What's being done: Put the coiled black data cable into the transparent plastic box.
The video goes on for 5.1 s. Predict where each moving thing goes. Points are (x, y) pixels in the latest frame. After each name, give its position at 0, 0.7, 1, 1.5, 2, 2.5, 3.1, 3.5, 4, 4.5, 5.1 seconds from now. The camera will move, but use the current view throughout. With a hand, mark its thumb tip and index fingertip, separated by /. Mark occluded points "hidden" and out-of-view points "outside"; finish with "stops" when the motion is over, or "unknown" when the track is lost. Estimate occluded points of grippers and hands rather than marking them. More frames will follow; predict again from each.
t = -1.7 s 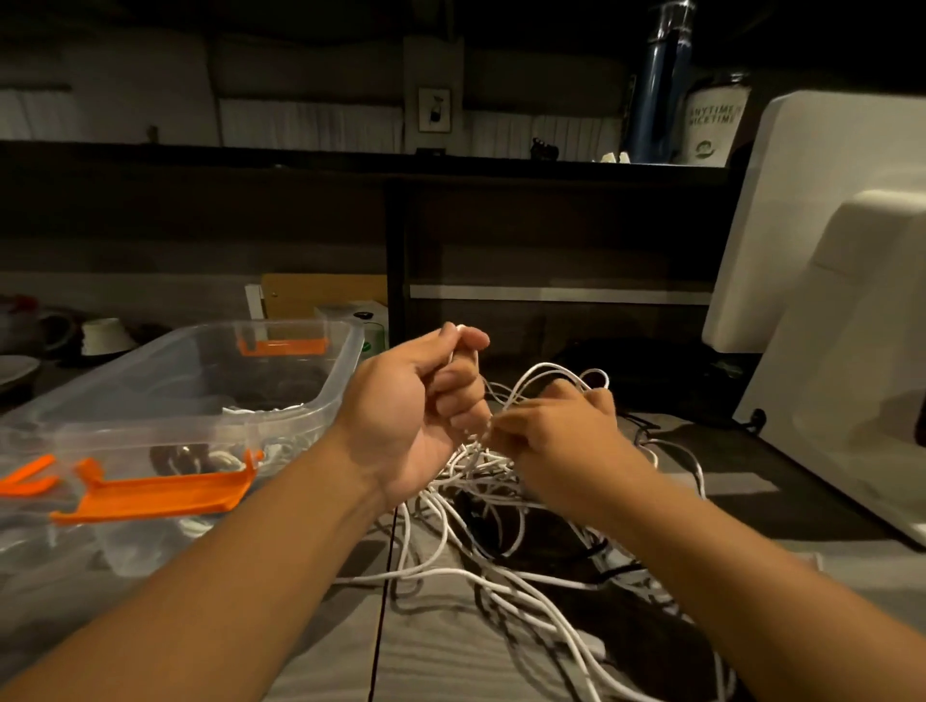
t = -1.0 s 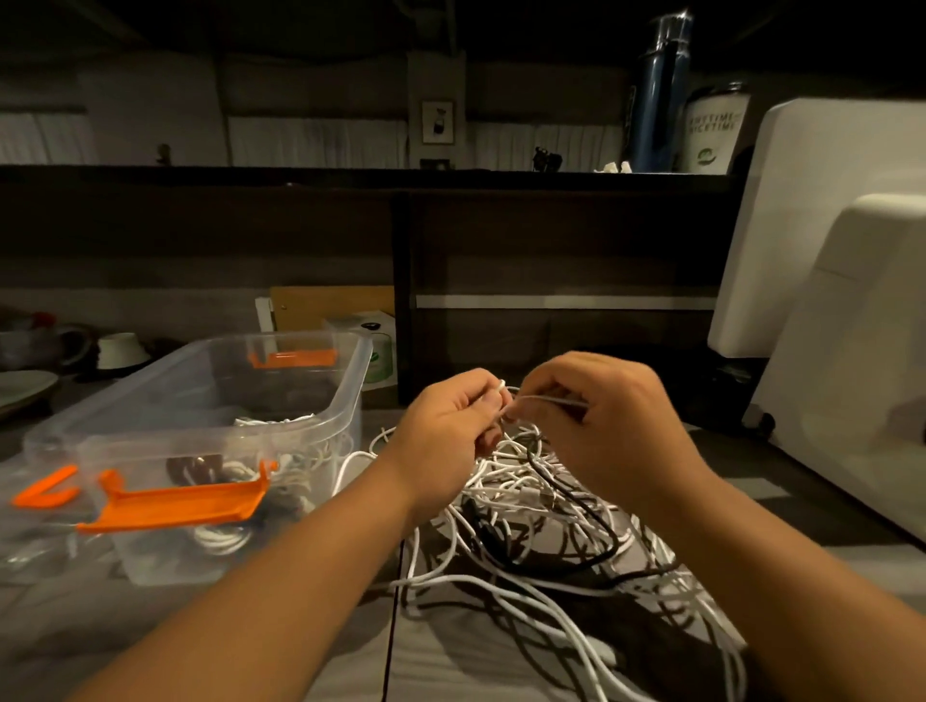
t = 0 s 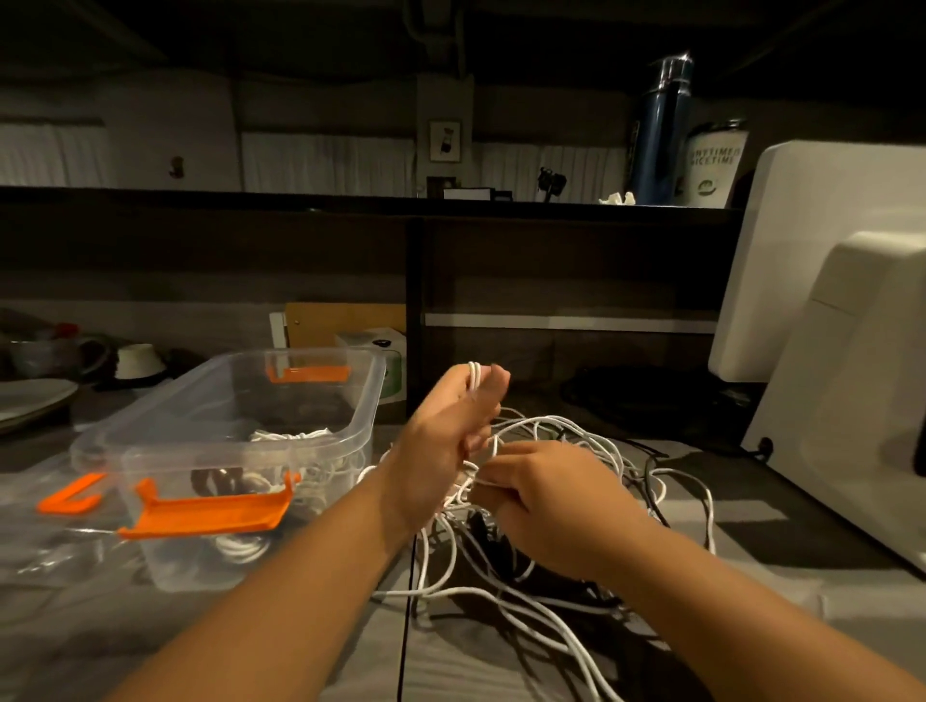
white data cable: (475, 382) (530, 424) (551, 402) (486, 392) (499, 404) (542, 415) (484, 380) (519, 403) (519, 432) (487, 398) (479, 381)
left hand: (510, 366)/(516, 386) (593, 455)/(549, 450) (560, 412)/(580, 450) (490, 350)/(537, 378) (557, 446)/(529, 430) (577, 424)/(578, 448) (539, 410)/(529, 385) (576, 445)/(536, 439) (570, 467)/(557, 459) (505, 370)/(543, 387) (519, 383)/(506, 382)
right hand: (469, 484)/(465, 491) (552, 411)/(561, 405) (565, 393)/(556, 387) (476, 489)/(471, 503) (534, 441)/(524, 444) (561, 402)/(547, 401) (471, 491)/(451, 475) (528, 470)/(530, 480) (540, 411)/(544, 399) (477, 485)/(476, 503) (501, 447)/(489, 472)

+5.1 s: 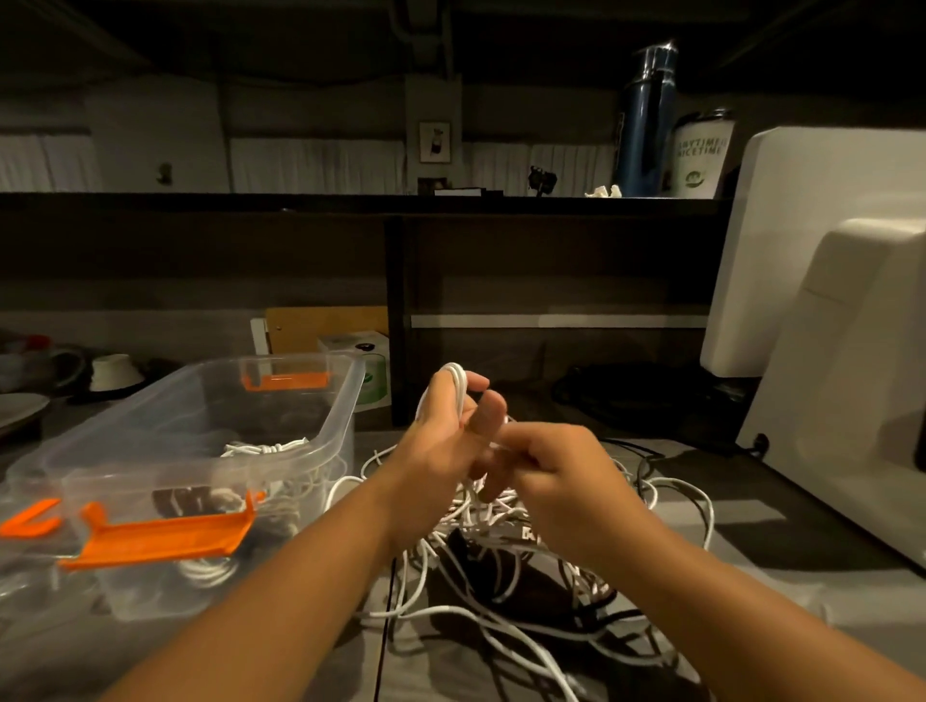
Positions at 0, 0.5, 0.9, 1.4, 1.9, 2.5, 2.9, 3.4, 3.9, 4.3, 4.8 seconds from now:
white data cable: (457, 385) (472, 407) (426, 372) (428, 381) (464, 402) (444, 396) (435, 398) (431, 398) (485, 426) (497, 401) (442, 366)
left hand: (494, 387)/(488, 384) (489, 420)/(506, 428) (447, 388)/(464, 382) (448, 385)/(464, 386) (488, 410)/(491, 429) (466, 403)/(475, 396) (454, 404)/(464, 401) (445, 399)/(460, 403) (489, 420)/(504, 453) (515, 455)/(559, 416) (511, 399)/(488, 358)
right hand: (484, 453)/(471, 481) (595, 375)/(564, 403) (544, 430)/(534, 453) (488, 425)/(478, 437) (520, 403)/(547, 430) (588, 398)/(579, 385) (527, 423)/(505, 456) (517, 424)/(502, 448) (552, 389)/(538, 392) (524, 415)/(515, 423) (443, 489)/(456, 509)

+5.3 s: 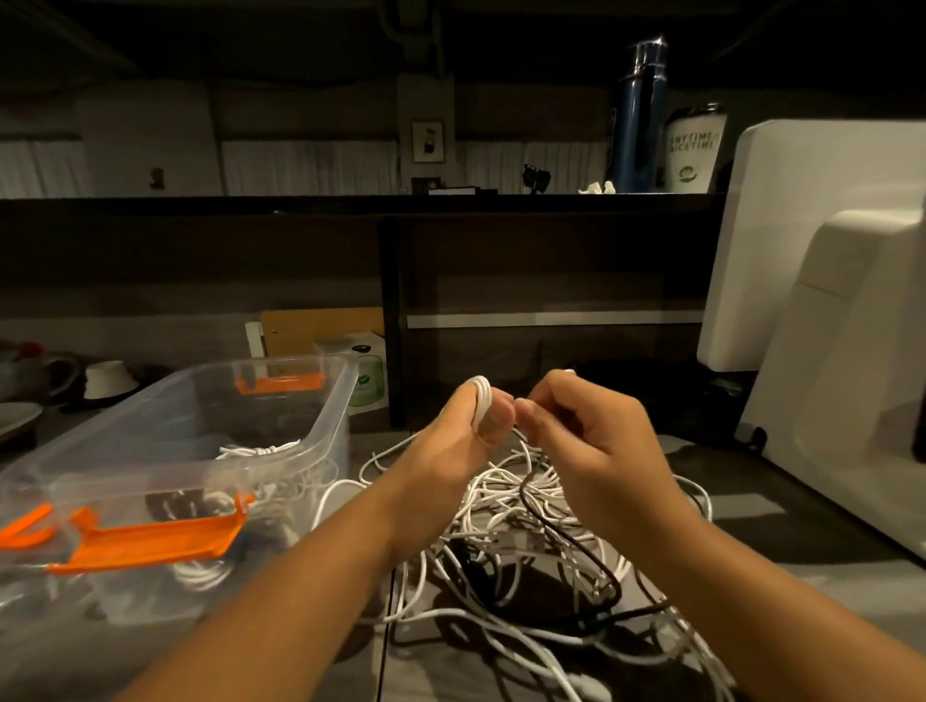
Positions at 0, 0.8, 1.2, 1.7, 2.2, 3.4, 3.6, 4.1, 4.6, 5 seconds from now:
white data cable: (482, 401) (517, 414) (449, 374) (460, 386) (471, 388) (487, 399) (477, 408) (557, 453) (458, 404) (466, 423)
left hand: (523, 390)/(532, 412) (541, 453)/(560, 444) (490, 409)/(508, 374) (533, 428)/(500, 397) (458, 387)/(479, 429) (465, 377)/(478, 376) (440, 383)/(447, 400) (515, 408)/(508, 430) (414, 376)/(422, 395) (443, 399)/(449, 421)
right hand: (511, 402)/(522, 434) (521, 403)/(513, 427) (461, 470)/(475, 508) (493, 465)/(499, 495) (510, 440)/(491, 416) (531, 381)/(509, 402) (511, 399)/(492, 425) (550, 368)/(537, 400) (456, 477)/(469, 508) (480, 450)/(480, 451)

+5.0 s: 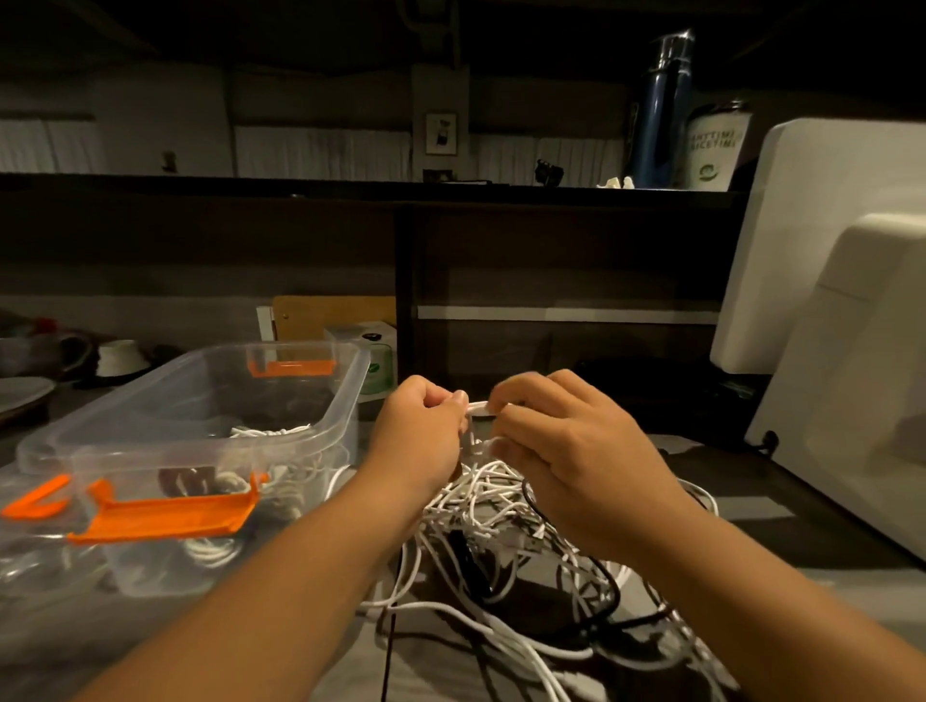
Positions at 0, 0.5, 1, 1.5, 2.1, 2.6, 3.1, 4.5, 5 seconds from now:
white data cable: (479, 412) (505, 437) (541, 437) (550, 464) (508, 391) (498, 432) (541, 463) (511, 437) (530, 456)
left hand: (456, 389)/(461, 411) (505, 412)/(513, 424) (542, 461)/(538, 425) (516, 475)/(553, 454) (496, 402)/(495, 391) (496, 425)/(496, 419) (531, 466)/(534, 451) (495, 431)/(510, 421) (516, 457)/(522, 424)
right hand: (493, 440)/(492, 441) (519, 402)/(522, 425) (546, 378)/(545, 419) (544, 413)/(539, 441) (521, 425)/(525, 475) (514, 426)/(512, 447) (527, 420)/(526, 425) (531, 411)/(521, 423) (525, 420)/(527, 431)

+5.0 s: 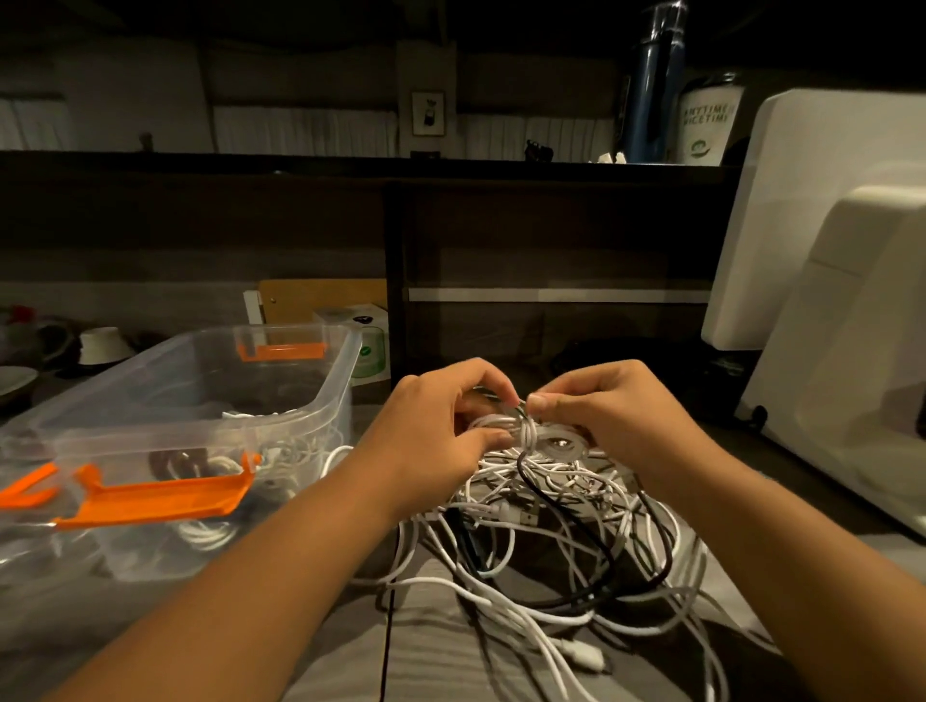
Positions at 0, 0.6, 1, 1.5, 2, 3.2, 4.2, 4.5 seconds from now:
white data cable: (527, 433) (544, 415) (491, 365) (523, 421) (543, 421) (490, 380) (515, 388) (511, 391)
left hand: (512, 434)/(518, 401) (536, 430)/(545, 384) (485, 374)/(496, 345) (500, 430)/(526, 408) (525, 428)/(551, 392) (484, 388)/(496, 368) (502, 400)/(517, 385) (500, 402)/(515, 386)
right hand: (521, 397)/(523, 408) (539, 399)/(531, 411) (510, 413)/(487, 425) (532, 376)/(526, 388) (542, 410)/(527, 414) (497, 415)/(493, 415) (542, 374)/(524, 371) (531, 384)/(519, 373)

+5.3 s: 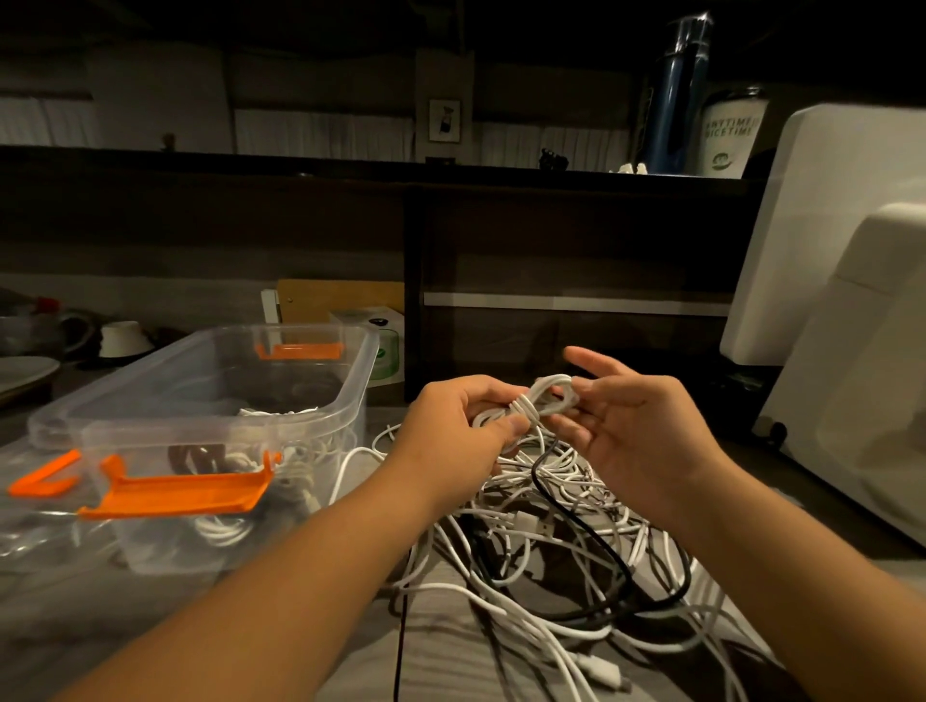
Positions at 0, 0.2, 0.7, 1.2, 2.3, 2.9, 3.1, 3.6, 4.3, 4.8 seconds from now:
white data cable: (527, 407) (528, 404) (525, 412) (527, 412) (529, 412) (520, 395) (526, 377) (461, 283) (248, 387) (250, 415)
left hand: (521, 416)/(538, 396) (524, 414)/(542, 393) (519, 422)/(538, 400) (520, 414)/(543, 395) (517, 410)/(543, 399) (489, 391)/(485, 377) (497, 364)/(496, 353) (425, 273)/(427, 261) (228, 371)/(202, 379) (232, 408)/(219, 393)
right hand: (575, 399)/(555, 352) (567, 390)/(571, 343) (557, 396)/(565, 341) (567, 402)/(555, 358) (522, 448)/(525, 404) (548, 394)/(541, 387) (553, 376)/(547, 372) (495, 278)/(494, 277) (292, 376)/(286, 381) (298, 373)/(277, 391)

